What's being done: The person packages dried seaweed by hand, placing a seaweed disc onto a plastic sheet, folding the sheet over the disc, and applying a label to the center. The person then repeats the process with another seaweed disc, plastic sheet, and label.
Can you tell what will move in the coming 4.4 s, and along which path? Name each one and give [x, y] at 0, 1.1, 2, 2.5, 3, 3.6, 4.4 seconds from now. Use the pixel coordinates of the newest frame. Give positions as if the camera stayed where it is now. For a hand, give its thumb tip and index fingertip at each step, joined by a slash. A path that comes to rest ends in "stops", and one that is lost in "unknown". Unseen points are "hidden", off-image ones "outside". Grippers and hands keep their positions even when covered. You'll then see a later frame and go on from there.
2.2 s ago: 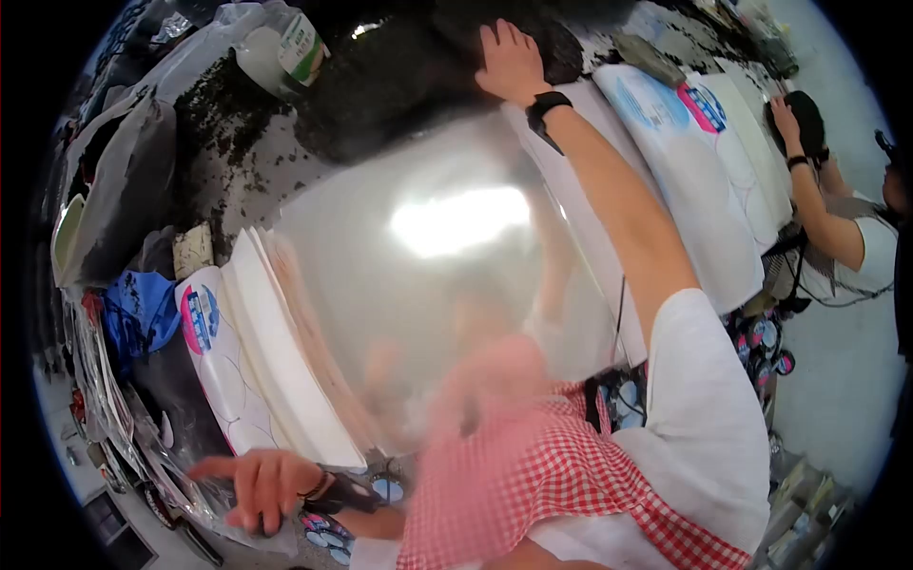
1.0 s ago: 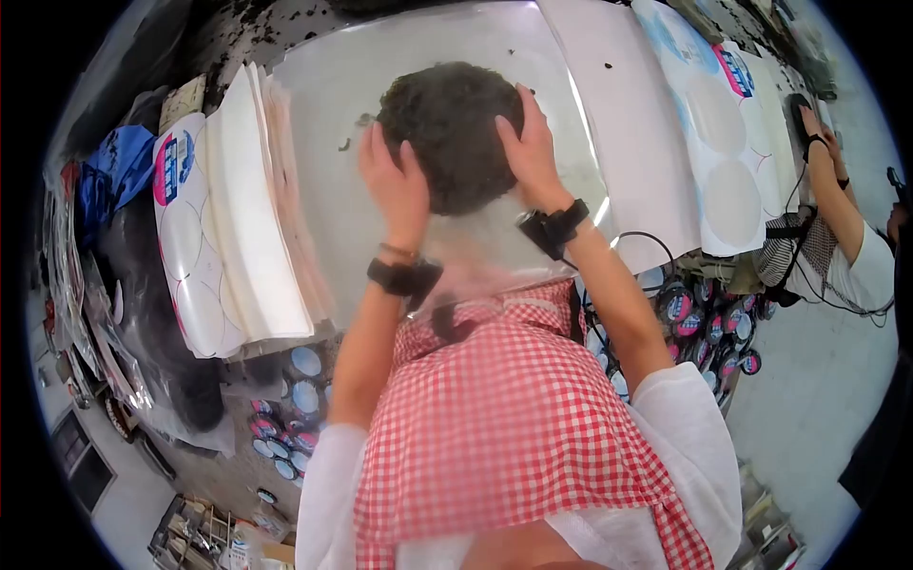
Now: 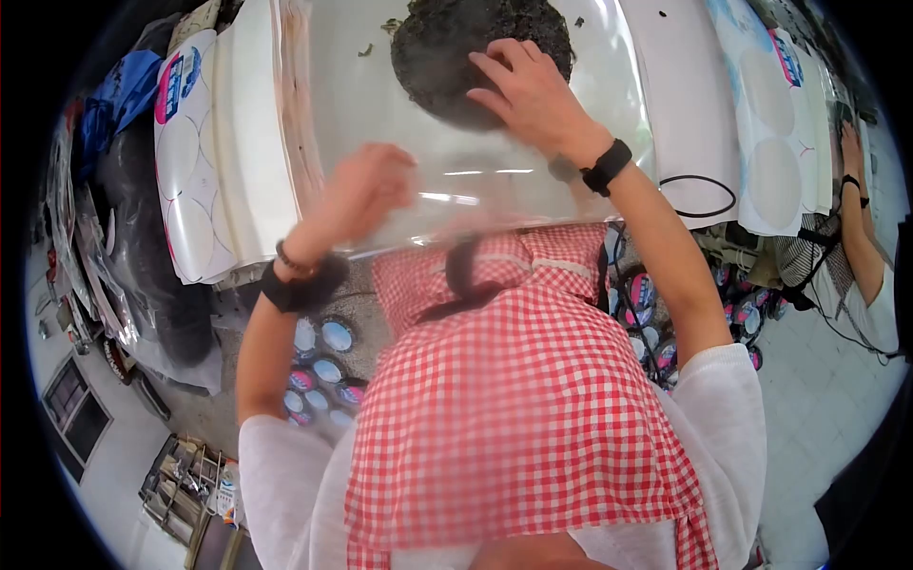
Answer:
dark round seaweed disc: [479, 54] [478, 14] [475, 30] [482, 27] [485, 28] [499, 25] [496, 26]
clear plastic sheet: [471, 93] [471, 59] [474, 68] [482, 75] [454, 80] [439, 87] [439, 89]
left hand: [403, 182]/[395, 180] [481, 57]/[484, 30] [491, 45]/[453, 14] [501, 29]/outside [500, 25]/[519, 3] [510, 25]/[506, 17] [509, 28]/[507, 15]
right hand: [473, 92]/[481, 61] [502, 55]/[517, 25] [480, 39]/outside [480, 41]/[473, 13] [502, 48]/[524, 5] [713, 10]/[721, 10] [722, 16]/[729, 14]

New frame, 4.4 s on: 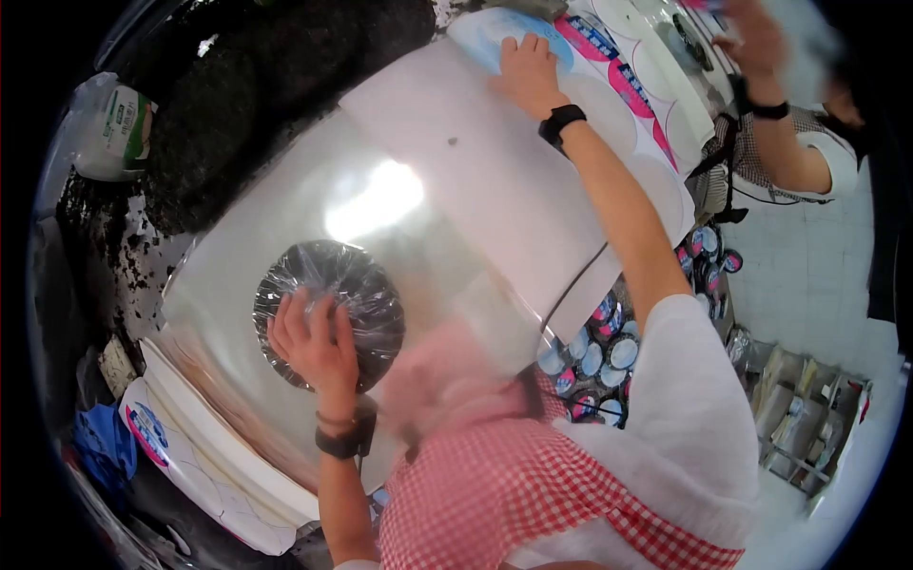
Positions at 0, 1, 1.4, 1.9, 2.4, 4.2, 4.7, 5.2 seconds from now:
dark round seaweed disc: [328, 316] [329, 321] [323, 328] [323, 328] [319, 334] [324, 326] [323, 328] [271, 363]
clear plastic sheet: [328, 316] [329, 321] [323, 328] [323, 328] [319, 334] [324, 326] [323, 328] [271, 363]
round light blue label: [519, 46] [562, 17] [359, 261] [316, 333] [315, 335] hidden hidden hidden
round pink and blue label: [147, 432] [147, 432] [147, 432] [147, 432] [147, 432] hidden [315, 340] [263, 381]
white label backing sheet: [613, 125] [559, 87] [506, 239] [506, 239] [506, 239] [506, 239] hidden hidden
left hand: [338, 308]/[328, 296] [339, 310]/[311, 289] [338, 312]/[312, 298] [356, 322]/[313, 301] [250, 400]/[227, 365] outside [356, 366]/[342, 336] [227, 445]/[209, 416]
right hand: [507, 64]/[511, 53] [572, 5]/[575, 4] [413, 280]/[387, 253] [326, 329]/[300, 287] [297, 350]/[270, 318] [371, 312]/[363, 250] [377, 307]/[359, 255] [341, 352]/[296, 295]

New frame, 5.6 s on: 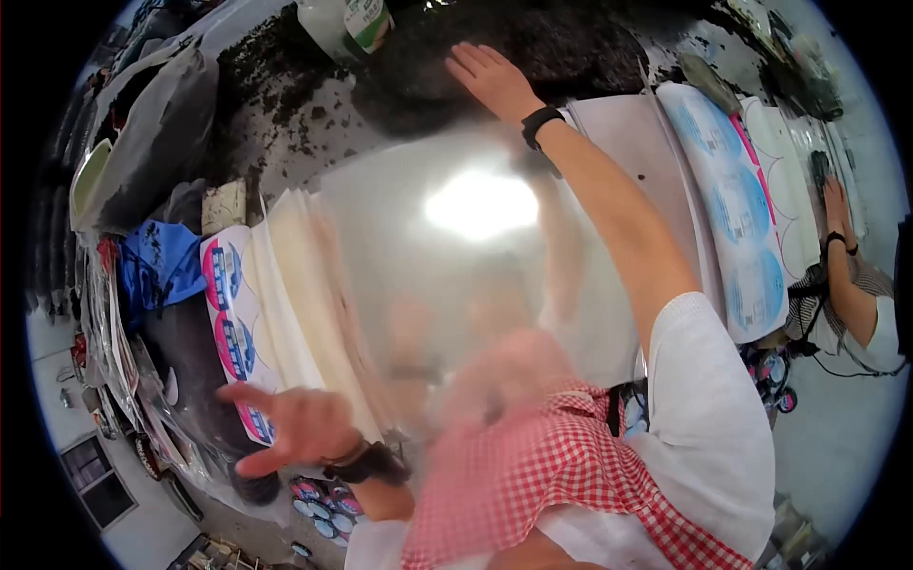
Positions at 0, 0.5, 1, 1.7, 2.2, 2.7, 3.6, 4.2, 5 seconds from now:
dark round seaweed disc: [435, 74] [519, 287] [497, 288] [492, 293] [503, 303] [495, 279] [484, 270] stops
clear plastic sheet: [464, 264] [464, 264] [464, 264] [489, 295] [500, 326] [496, 273] [475, 245] [483, 260] [481, 266]
left hand: [239, 465]/[218, 373] [424, 309]/[413, 281] [458, 293]/[438, 272] [449, 404]/[440, 398] [464, 313]/[450, 314] [503, 301]/[472, 273] [486, 288]/[473, 262] [493, 285]/[465, 256] [494, 259]/[501, 232]
right hand: [473, 76]/[452, 59] [525, 329]/[515, 302] [538, 256]/[549, 223] [491, 314]/[485, 281] [522, 334]/[520, 320] [544, 343]/[551, 314] [489, 278]/[505, 249] [486, 282]/[484, 250] [514, 282]/[517, 235]

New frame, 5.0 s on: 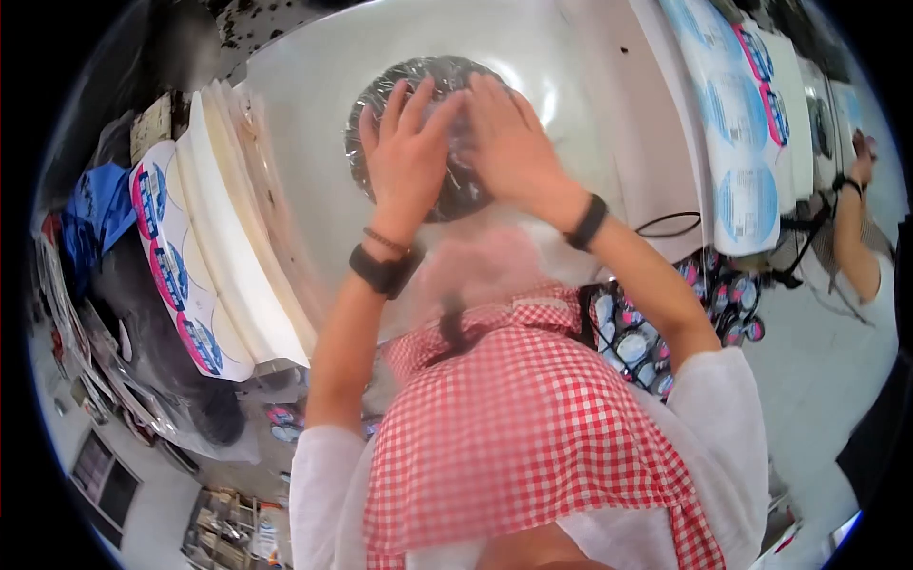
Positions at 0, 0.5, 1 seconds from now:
clear plastic sheet: [429, 138] [450, 143] [456, 145]
right hand: [467, 150]/[470, 92] [682, 236]/[689, 228] [716, 209]/[721, 207]

